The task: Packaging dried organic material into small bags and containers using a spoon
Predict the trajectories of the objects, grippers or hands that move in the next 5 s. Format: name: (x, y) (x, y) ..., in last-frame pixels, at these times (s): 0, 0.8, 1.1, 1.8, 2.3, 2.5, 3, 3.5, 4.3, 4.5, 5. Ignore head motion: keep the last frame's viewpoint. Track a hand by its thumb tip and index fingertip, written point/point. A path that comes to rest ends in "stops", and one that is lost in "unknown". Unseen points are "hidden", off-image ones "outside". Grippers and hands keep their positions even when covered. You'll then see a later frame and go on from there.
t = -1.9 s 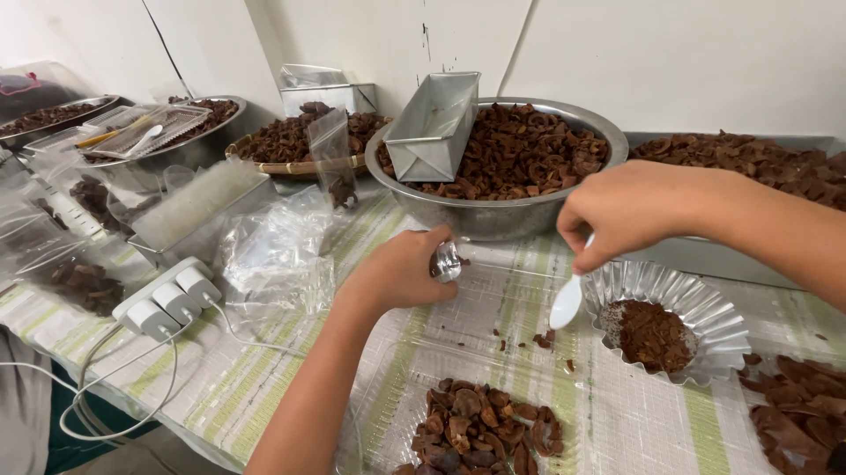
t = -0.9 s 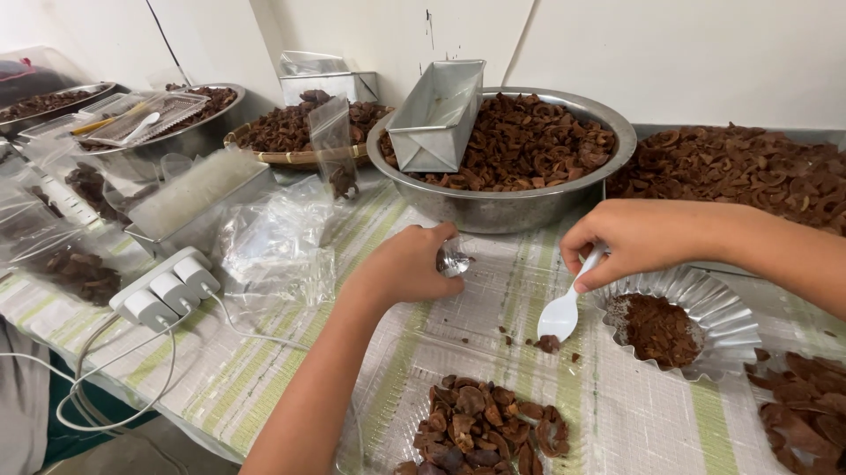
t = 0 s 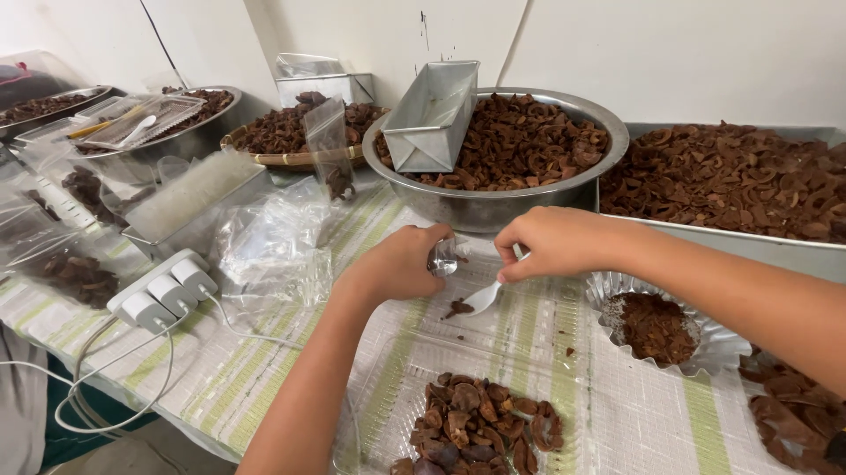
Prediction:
white plastic spoon: (496, 288) (470, 295) (485, 266) (517, 261) (464, 280) (462, 292) (451, 302) (441, 328) (489, 247) (497, 188) (463, 178)
small clear plastic bag: (444, 257) (444, 256) (435, 225) (435, 227) (441, 235) (441, 235) (440, 233) (442, 235) (442, 229) (453, 231) (462, 260)
left hand: (437, 285)/(450, 244) (443, 282)/(449, 244) (443, 259)/(437, 222) (445, 249)/(454, 214) (445, 262)/(452, 233) (444, 262)/(449, 235) (447, 263)/(449, 235) (449, 262)/(449, 236) (452, 264)/(456, 219) (467, 258)/(459, 234) (489, 258)/(510, 206)
right hand: (503, 282)/(521, 276) (483, 292)/(497, 287) (503, 260)/(507, 267) (528, 246)/(544, 247) (486, 282)/(498, 276) (486, 299)/(498, 294) (472, 307)/(484, 299) (459, 325)/(468, 324) (517, 240)/(509, 254) (526, 194)/(522, 187) (477, 238)/(475, 207)

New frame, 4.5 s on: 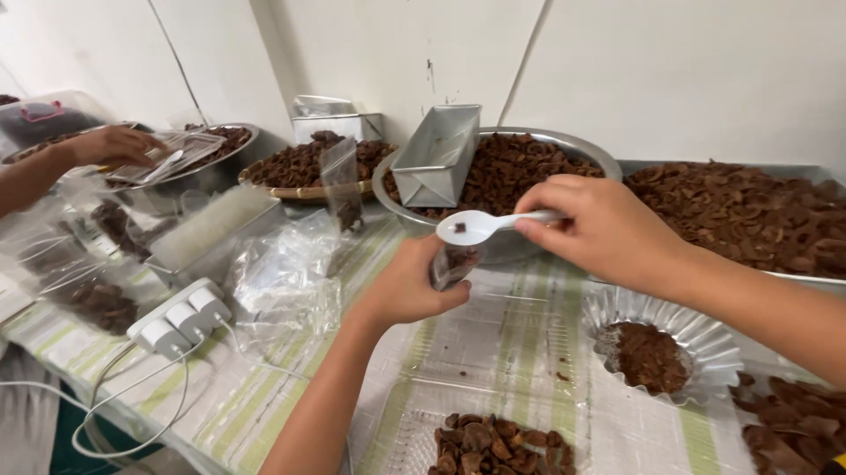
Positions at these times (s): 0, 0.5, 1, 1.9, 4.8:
white plastic spoon: (494, 223) (463, 214) (484, 176) (449, 220) (401, 217)
small clear plastic bag: (455, 261) (462, 289) (472, 278) (549, 269) hidden
left hand: (468, 287)/(460, 264) (487, 287)/(507, 239) (453, 236)/(470, 218) (439, 227)/(487, 207) (406, 205)/(435, 207)
right hand: (521, 229)/(517, 222) (476, 269)/(474, 240) (487, 207)/(494, 184) (538, 236)/(505, 208) outside

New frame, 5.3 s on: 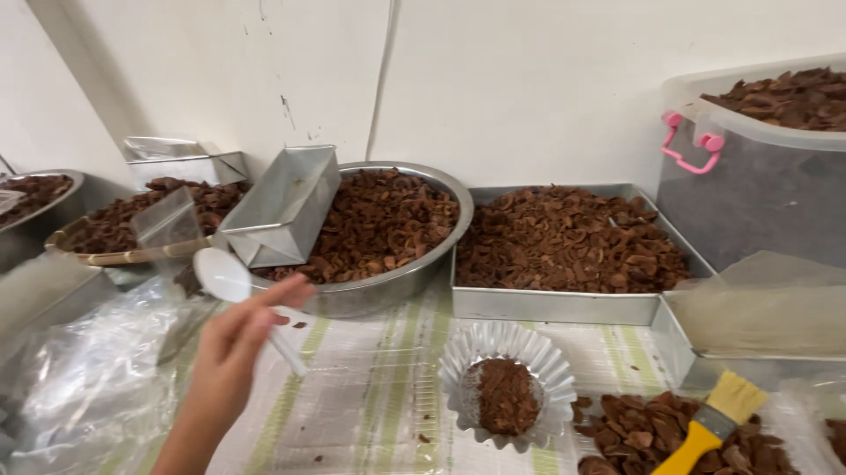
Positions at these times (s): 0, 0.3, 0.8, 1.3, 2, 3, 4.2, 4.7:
white plastic spoon: (249, 301) (292, 310) (288, 318) (274, 314) (244, 317) (265, 314) (215, 291) (207, 284)
small clear plastic bag: hidden hidden hidden hidden hidden (734, 282) (340, 283) (256, 344)
left hand: (274, 311)/(302, 281) (334, 361)/(308, 377) (318, 370)/(293, 367) (297, 352)/(271, 374) (276, 359)/(248, 377) (299, 342)/(263, 378) (304, 375)/(276, 247) (250, 382)/(289, 282)

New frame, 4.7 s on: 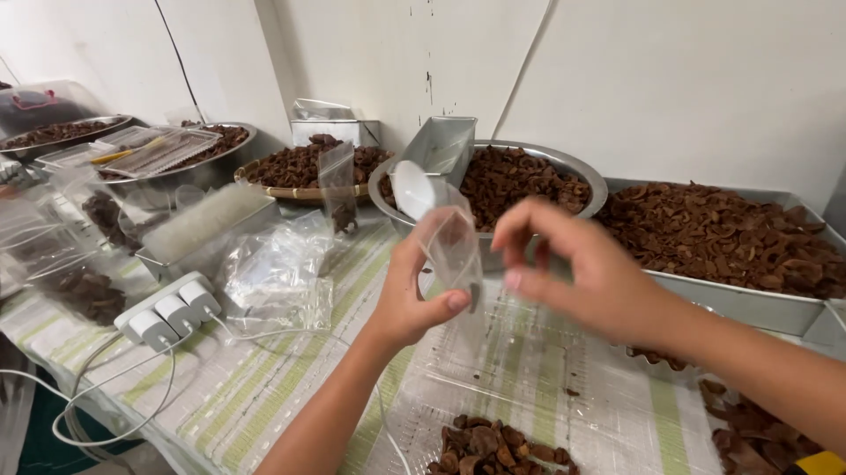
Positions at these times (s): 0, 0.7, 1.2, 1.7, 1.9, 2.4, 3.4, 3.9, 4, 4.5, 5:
white plastic spoon: (426, 211) (615, 118) (547, 439) (574, 457) (554, 455) (570, 456) (571, 454) (567, 455) (567, 454) (562, 455) (597, 430)
small clear plastic bag: (456, 270) (442, 273) (469, 281) (475, 318) (471, 317) (451, 341) (341, 446) (311, 390) (305, 379) (481, 269) (473, 299)
left hand: (466, 296)/(477, 225) (432, 261)/(457, 237) (485, 313)/(490, 264) (478, 357)/(495, 322) (479, 356)/(470, 334) (445, 384)/(446, 356) outside/(364, 418) unknown
right hand: (504, 276)/(496, 259) (579, 139)/(588, 98) (567, 438)/(581, 436) outside/(599, 449) (563, 459)/(573, 443) (576, 455)/(587, 443) (588, 459)/(592, 447) (564, 468)/(598, 452) outside/(597, 452) (572, 472)/(583, 453) (626, 443)/(602, 431)

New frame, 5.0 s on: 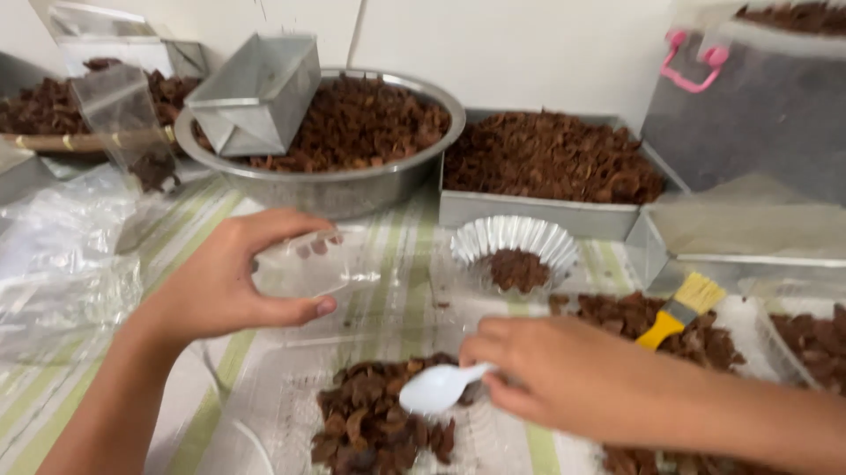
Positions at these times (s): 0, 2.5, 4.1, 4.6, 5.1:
white plastic spoon: (461, 377) hidden (457, 410) (457, 410) (458, 417)
small clear plastic bag: (315, 264) hidden (293, 75) (269, 150) (283, 200)
right hand: (487, 386)/(466, 377) (304, 290)/(288, 298) unknown

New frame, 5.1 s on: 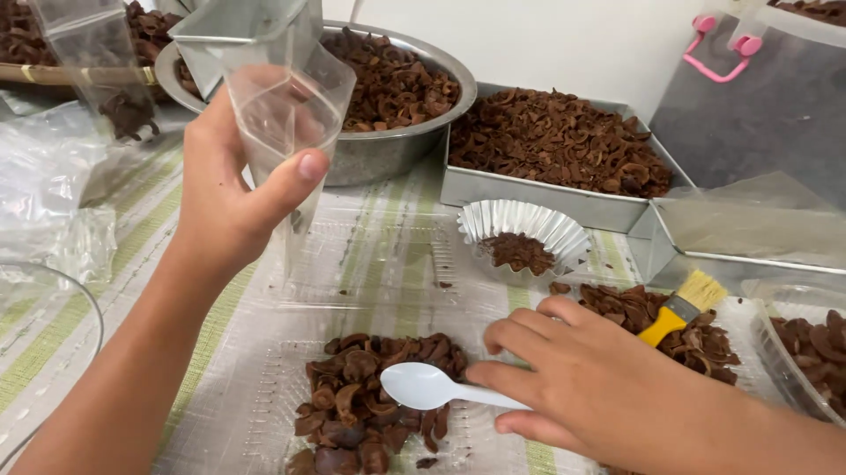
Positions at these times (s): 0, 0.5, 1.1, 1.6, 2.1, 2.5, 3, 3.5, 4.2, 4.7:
white plastic spoon: (455, 391) (544, 351) (430, 366) (489, 321) (468, 333) (478, 419) (445, 404) (453, 379) (448, 382) (498, 357)
small clear plastic bag: (288, 145) (338, 193) (364, 231) (375, 248) (389, 255) (381, 232) (360, 182) (363, 184) (374, 199) (382, 241)
left hand: (320, 153)/(309, 95) (355, 226)/(372, 192) (387, 279)/(407, 219) (355, 293)/(404, 221) (367, 297)/(433, 215) (371, 278)/(419, 188) (373, 224)/(396, 136) (375, 226)/(392, 136) (373, 241)/(407, 142) (366, 291)/(409, 209)
right hand: (500, 428)/(477, 378) (616, 347)/(577, 328) (485, 381)/(440, 356) (555, 321)/(495, 315) (545, 320)/(500, 328) (512, 405)/(470, 411) (514, 388)/(472, 388) (498, 415)/(461, 371) (502, 398)/(462, 381) (548, 380)/(559, 393)

